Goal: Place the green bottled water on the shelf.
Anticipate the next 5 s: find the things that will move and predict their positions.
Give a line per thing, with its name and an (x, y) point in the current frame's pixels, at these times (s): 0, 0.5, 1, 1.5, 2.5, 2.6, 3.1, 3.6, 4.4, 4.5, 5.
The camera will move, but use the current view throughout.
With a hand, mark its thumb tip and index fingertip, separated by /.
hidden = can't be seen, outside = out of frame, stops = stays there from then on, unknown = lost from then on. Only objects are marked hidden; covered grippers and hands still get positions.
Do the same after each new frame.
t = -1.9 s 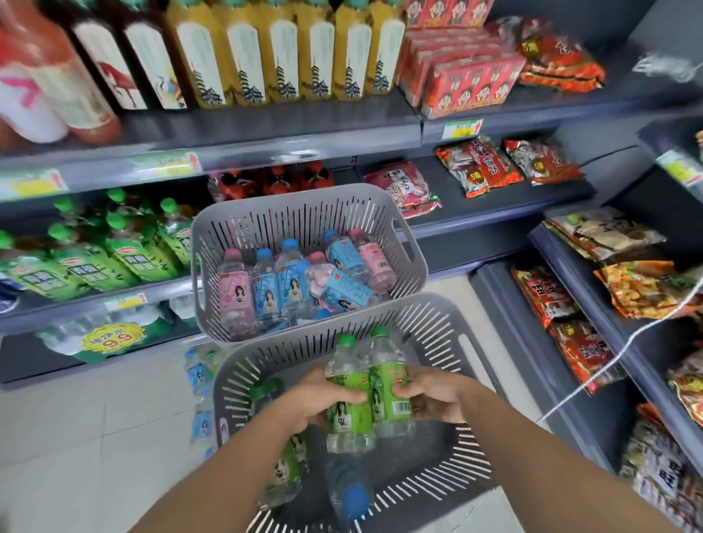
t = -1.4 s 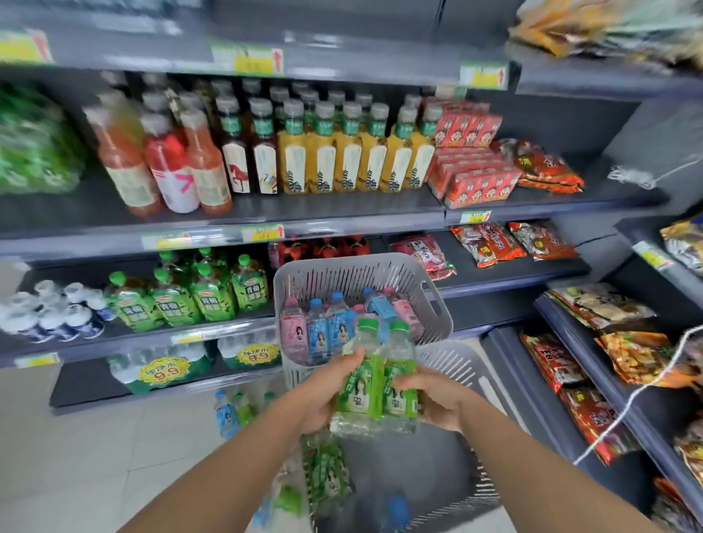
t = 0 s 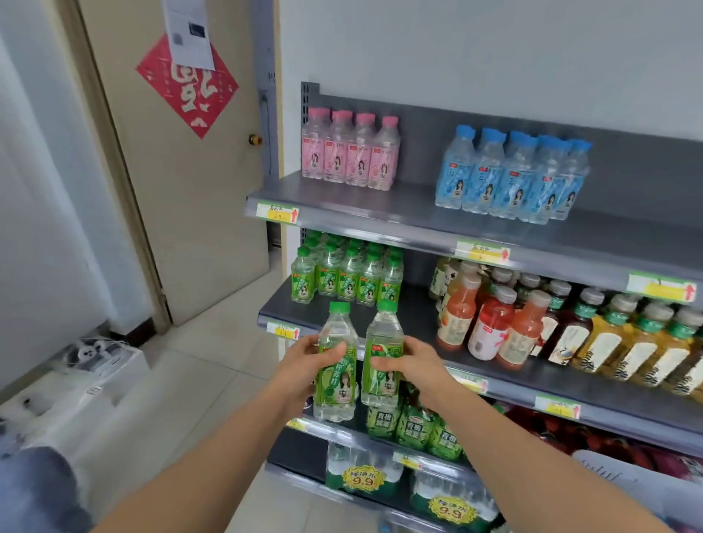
green-label water bottle: (336, 363) (315, 304) (294, 297) (288, 295) (343, 290) stops
green-label water bottle: (383, 356) (350, 298) (327, 290) (325, 281) stops
left hand: (355, 345)/(340, 335) (327, 283)/(314, 287) (300, 288)/(297, 286) (293, 288)/(290, 287) (309, 300)/(295, 279) (308, 299)/(293, 273) (308, 293)/(299, 275) (305, 298)/(297, 281) (365, 352)/(366, 341) (398, 377)/(396, 365) outside
right hand: (368, 363)/(379, 344) (338, 309)/(354, 290) (319, 298)/(336, 282) (312, 286)/(336, 276) (332, 284)/(356, 275) (330, 280)/(353, 273) (336, 290)/(354, 287) (341, 300)/(360, 291) (438, 379)/(439, 366) (474, 411)/(472, 396) outside

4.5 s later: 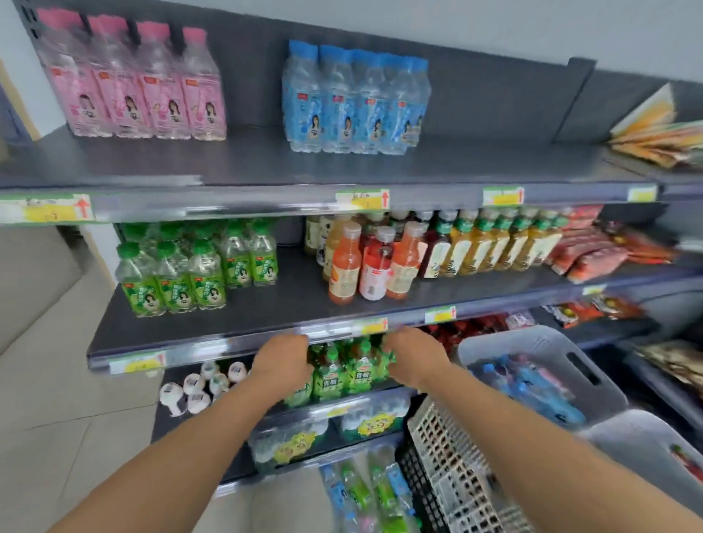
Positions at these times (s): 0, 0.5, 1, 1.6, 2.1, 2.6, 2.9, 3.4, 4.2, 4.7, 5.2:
green-label water bottle: hidden hidden outside outside outside (616, 502) (615, 455) (521, 391) (274, 374) (204, 329) (196, 296)
green-label water bottle: hidden hidden hidden outside outside (637, 526) (644, 473) (559, 392) (334, 346) (265, 294) (242, 278)
left hand: (311, 362)/(304, 347) (510, 426)/(504, 411) (577, 488)/(577, 485) outside/(534, 512) outside/(541, 509) (619, 505)/(590, 451) (624, 453)/(578, 410) (524, 388)/(484, 353) (280, 369)/(264, 335) (209, 329)/(174, 299) (202, 298)/(178, 275)
right hand: (393, 361)/(386, 346) (598, 451)/(582, 436) outside/(628, 525) outside outside (623, 520)/(616, 503) (647, 483)/(618, 454) (555, 405)/(548, 382) (324, 363)/(337, 335) (254, 313)/(272, 291) (233, 296)/(249, 275)

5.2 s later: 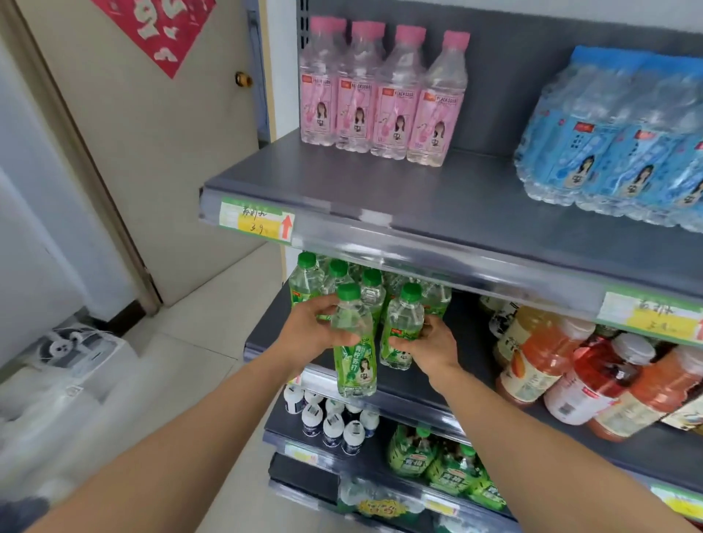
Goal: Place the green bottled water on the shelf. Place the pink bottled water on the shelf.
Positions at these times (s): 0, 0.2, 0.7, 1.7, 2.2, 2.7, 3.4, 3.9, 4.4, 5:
green-label water bottle: (354, 341) (352, 338) (358, 339) (431, 342) (430, 326) stops
left hand: (358, 345)/(342, 304) (355, 342)/(341, 301) (361, 346)/(362, 305) (345, 327)/(327, 308) (326, 319)/(296, 292) (325, 323)/(299, 290) (348, 358)/(332, 351) outside/(506, 511) outside outside
right hand: (386, 344)/(410, 323) (380, 341)/(410, 322) (389, 335)/(416, 322) (419, 358)/(444, 335) (418, 338)/(446, 318) (417, 345)/(442, 327) (449, 399)/(457, 386) outside outside outside

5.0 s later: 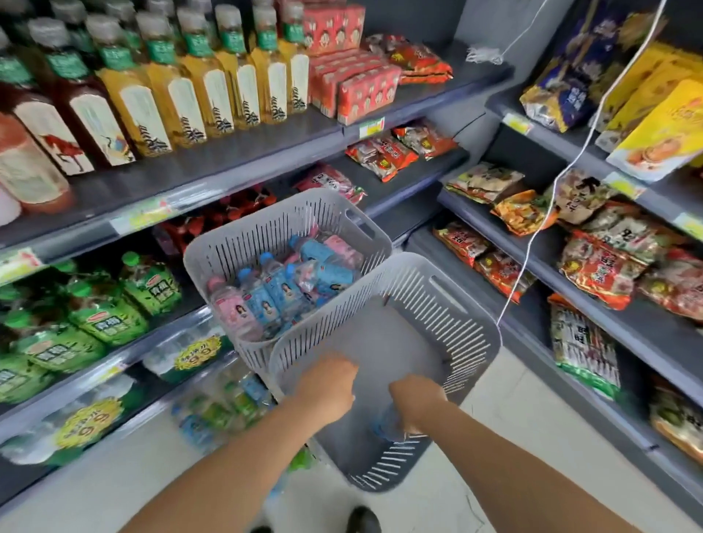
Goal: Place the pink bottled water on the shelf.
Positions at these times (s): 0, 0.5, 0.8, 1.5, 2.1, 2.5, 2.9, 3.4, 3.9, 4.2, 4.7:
blue-label water bottle: (390, 423) (382, 378) (340, 326) (258, 279) (230, 261) (94, 261) outside hidden hidden hidden hidden
blue-label water bottle: (328, 278) (328, 278) (328, 278) (313, 278) (289, 247) (177, 220) outside hidden hidden outside outside
left hand: (352, 387)/(351, 367) (373, 395)/(361, 342) (348, 346)/(340, 310) (276, 280)/(256, 272) (240, 256)/(213, 258) (112, 251)/(78, 252) outside unknown
right hand: (405, 417)/(400, 398) (401, 356)/(392, 349) (357, 282)/(340, 280) (329, 281)/(319, 261) (291, 258)/(287, 236) (181, 230)/(174, 205) outside unknown

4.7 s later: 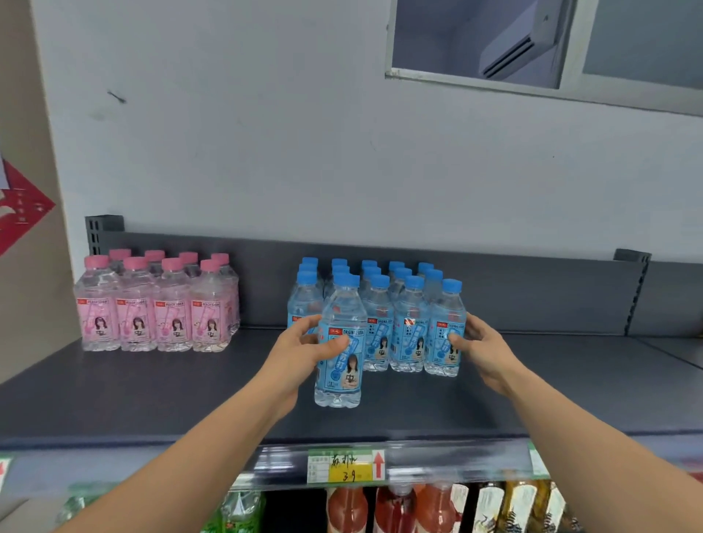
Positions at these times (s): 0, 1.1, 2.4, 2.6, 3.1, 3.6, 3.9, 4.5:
blue-label water bottle: (342, 342) (351, 351) (304, 338) (305, 338) (299, 329) stops
left hand: (350, 343)/(337, 323) (358, 354)/(348, 331) (301, 357)/(307, 325) (295, 366)/(304, 330) (341, 408)/(321, 367) outside outside outside
right hand: (450, 339)/(451, 315) (369, 313)/(372, 308) (305, 340)/(315, 318) (306, 343)/(313, 323) (391, 449)/(388, 429) outside outside outside

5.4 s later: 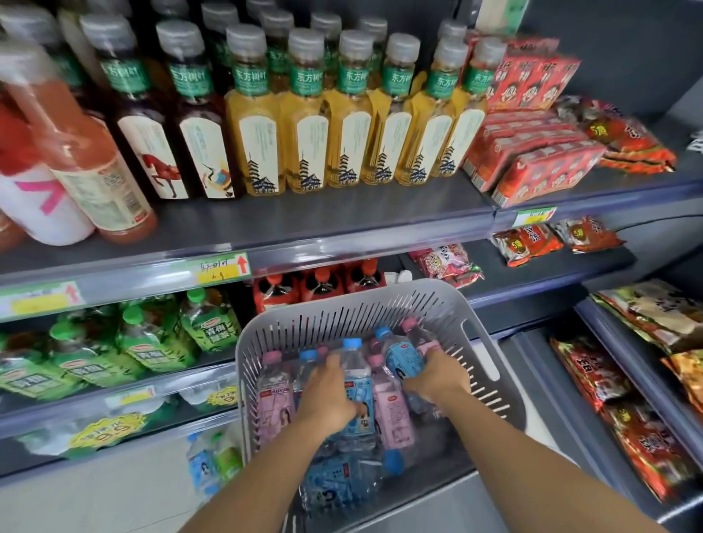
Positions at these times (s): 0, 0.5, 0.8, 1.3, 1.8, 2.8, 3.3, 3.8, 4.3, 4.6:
blue-label water bottle: (355, 393) (332, 377) (232, 383) hidden hidden hidden hidden hidden hidden hidden
blue-label water bottle: (403, 363) (382, 349) (336, 326) outside hidden hidden outside outside hidden hidden
left hand: (368, 408)/(344, 359) (348, 391)/(335, 340) (245, 395)/(228, 319) unknown
right hand: (402, 385)/(422, 373) (375, 370)/(391, 368) (327, 383)/(336, 356) outside unknown

